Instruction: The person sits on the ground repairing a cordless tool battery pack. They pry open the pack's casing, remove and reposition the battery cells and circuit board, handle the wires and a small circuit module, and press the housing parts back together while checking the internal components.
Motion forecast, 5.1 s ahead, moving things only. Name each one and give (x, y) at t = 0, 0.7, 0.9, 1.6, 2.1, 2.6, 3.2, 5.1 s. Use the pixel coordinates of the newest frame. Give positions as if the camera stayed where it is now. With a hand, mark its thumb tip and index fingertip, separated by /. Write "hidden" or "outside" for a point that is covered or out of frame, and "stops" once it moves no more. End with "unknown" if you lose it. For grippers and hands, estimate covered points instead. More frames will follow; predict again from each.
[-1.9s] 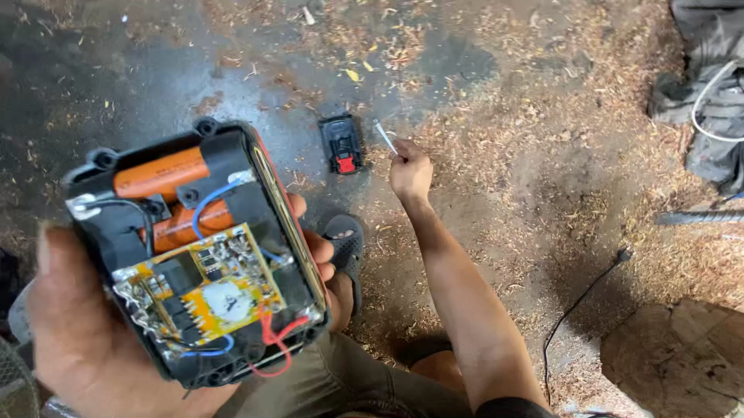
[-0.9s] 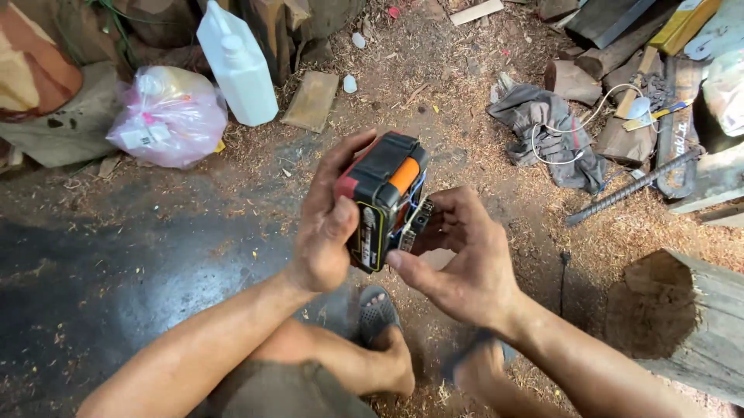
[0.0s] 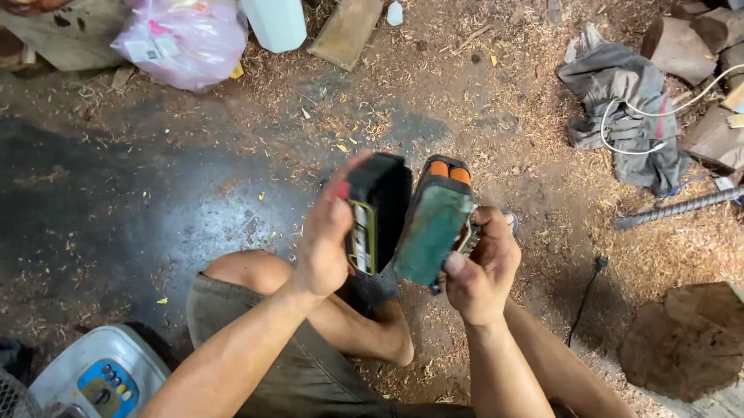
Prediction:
orange battery cell pack with circuit board: (436, 221) (471, 254) (451, 264) (430, 273) (433, 263) (455, 242) (468, 233) (513, 227)
black and red battery housing: (374, 212) (346, 219) (335, 217) (317, 227) (318, 240) (357, 311) (338, 293) (258, 199)
left hand: (336, 202)/(366, 152) (306, 219)/(346, 154) (295, 224)/(335, 154) (263, 242)/(318, 164) (252, 255)/(329, 173) (282, 356)/(368, 261) (336, 277)/(360, 244) (265, 210)/(236, 187)
right hand: (454, 258)/(467, 223) (518, 259)/(456, 212) (501, 258)/(429, 233) (476, 274)/(412, 234) (471, 263)/(416, 221) (486, 250)/(462, 228) (493, 243)/(471, 209) (518, 223)/(497, 212)

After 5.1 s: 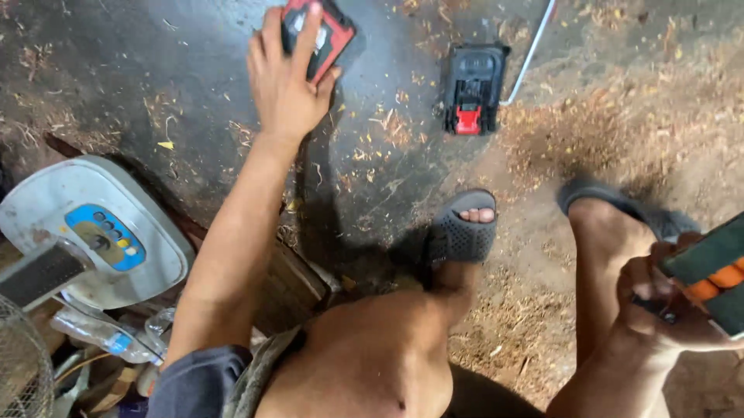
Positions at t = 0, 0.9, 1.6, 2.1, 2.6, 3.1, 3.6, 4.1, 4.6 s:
orange battery cell pack with circuit board: (711, 276) hidden hidden hidden hidden hidden (412, 213) (403, 183) outside
black and red battery housing: (319, 37) outside outside (476, 381) (431, 386) (420, 383) outside (322, 93) hidden
right hand: (725, 274)/(699, 232) (540, 227)/(554, 205) (439, 260)/(492, 226) outside outside unknown

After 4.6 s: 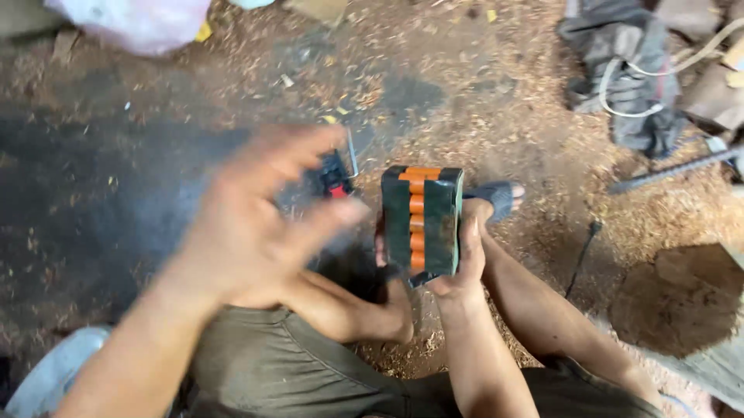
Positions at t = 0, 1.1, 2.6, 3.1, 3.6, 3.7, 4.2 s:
orange battery cell pack with circuit board: (421, 223) (441, 249) (453, 223) (436, 219) (442, 225) (448, 223) (464, 223)
left hand: (348, 211)/(331, 130) (450, 289)/(454, 208) (433, 256)/(439, 252) (444, 264)/(444, 255) (442, 267)/(443, 263) (442, 260)/(437, 246) (429, 266)/(437, 189)
right hand: (470, 231)/(392, 200) (478, 264)/(429, 205) (473, 255)/(445, 189) (475, 249)/(428, 209) (481, 251)/(429, 215) (479, 255)/(422, 200) (498, 254)/(453, 176)

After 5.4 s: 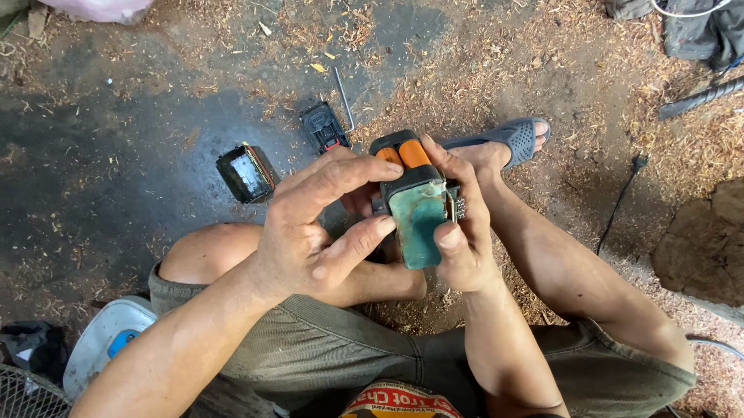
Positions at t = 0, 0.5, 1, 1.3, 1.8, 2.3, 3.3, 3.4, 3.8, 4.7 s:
orange battery cell pack with circuit board: (413, 197) (408, 212) (406, 234) (416, 244) (427, 246) (430, 249) (428, 251) (426, 246) (411, 226) (425, 214)
left hand: (385, 226)/(389, 174) (404, 239)/(381, 170) (403, 282)/(386, 234) (382, 248)/(395, 239) (400, 251)/(399, 233) (407, 259)/(404, 237) (426, 258)/(402, 242) (425, 248)/(397, 236) (410, 226)/(388, 195) (393, 248)/(398, 204)
right hand: (449, 234)/(429, 143) (446, 218)/(400, 156) (427, 221)/(386, 206) (443, 238)/(390, 214) (445, 254)/(390, 204) (428, 262)/(392, 202) (434, 261)/(389, 221) (472, 257)/(391, 202) (443, 262)/(392, 186) (426, 267)/(442, 152)

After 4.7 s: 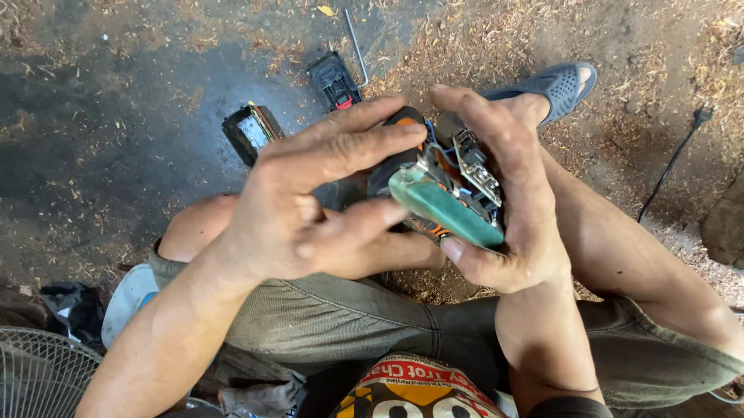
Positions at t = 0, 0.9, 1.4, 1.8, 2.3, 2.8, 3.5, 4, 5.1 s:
orange battery cell pack with circuit board: (439, 186) (444, 200) (450, 209) (450, 214) (450, 224) (448, 226) (436, 230) (420, 215) (403, 225)
left hand: (401, 227)/(404, 175) (414, 242)/(407, 156) (414, 258)/(395, 173) (418, 258)/(401, 173) (411, 238)/(405, 188) (408, 231)/(399, 198) (417, 254)/(436, 203) (388, 234)/(392, 213) (358, 246)/(366, 261)
right hand: (442, 245)/(461, 107) (465, 244)/(474, 83) (574, 218)/(441, 107) (556, 215)/(440, 116) (496, 275)/(452, 153) (465, 290)/(446, 170) (463, 280)/(429, 163) (508, 239)/(506, 100) (458, 250)/(478, 188)

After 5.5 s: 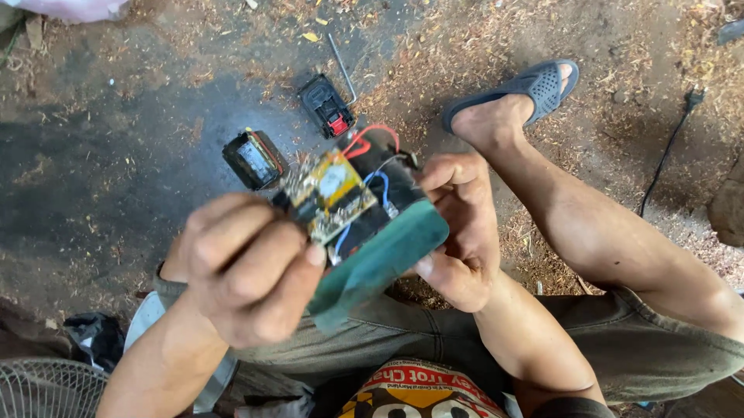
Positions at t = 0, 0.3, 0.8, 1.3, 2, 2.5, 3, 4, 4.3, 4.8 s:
orange battery cell pack with circuit board: (363, 223) (364, 222) (352, 215) (364, 226) (393, 205) (348, 228) (305, 200) (289, 180) (283, 176) (281, 182)
left hand: (329, 246)/(321, 263) (327, 236)/(320, 251) (324, 233)/(316, 246) (333, 247)/(339, 274) (325, 292)/(256, 135) (343, 276)/(301, 170) (297, 247)/(241, 181) (315, 240)/(234, 142) (308, 240)/(228, 140) (306, 241)/(223, 138)
right hand: (420, 261)/(430, 189) (399, 261)/(427, 187) (383, 260)/(412, 179) (389, 235)/(411, 143) (399, 258)/(451, 143) (393, 295)/(414, 176) (398, 257)/(396, 170) (390, 260)/(394, 218) (405, 261)/(420, 214) (416, 263)/(412, 233)

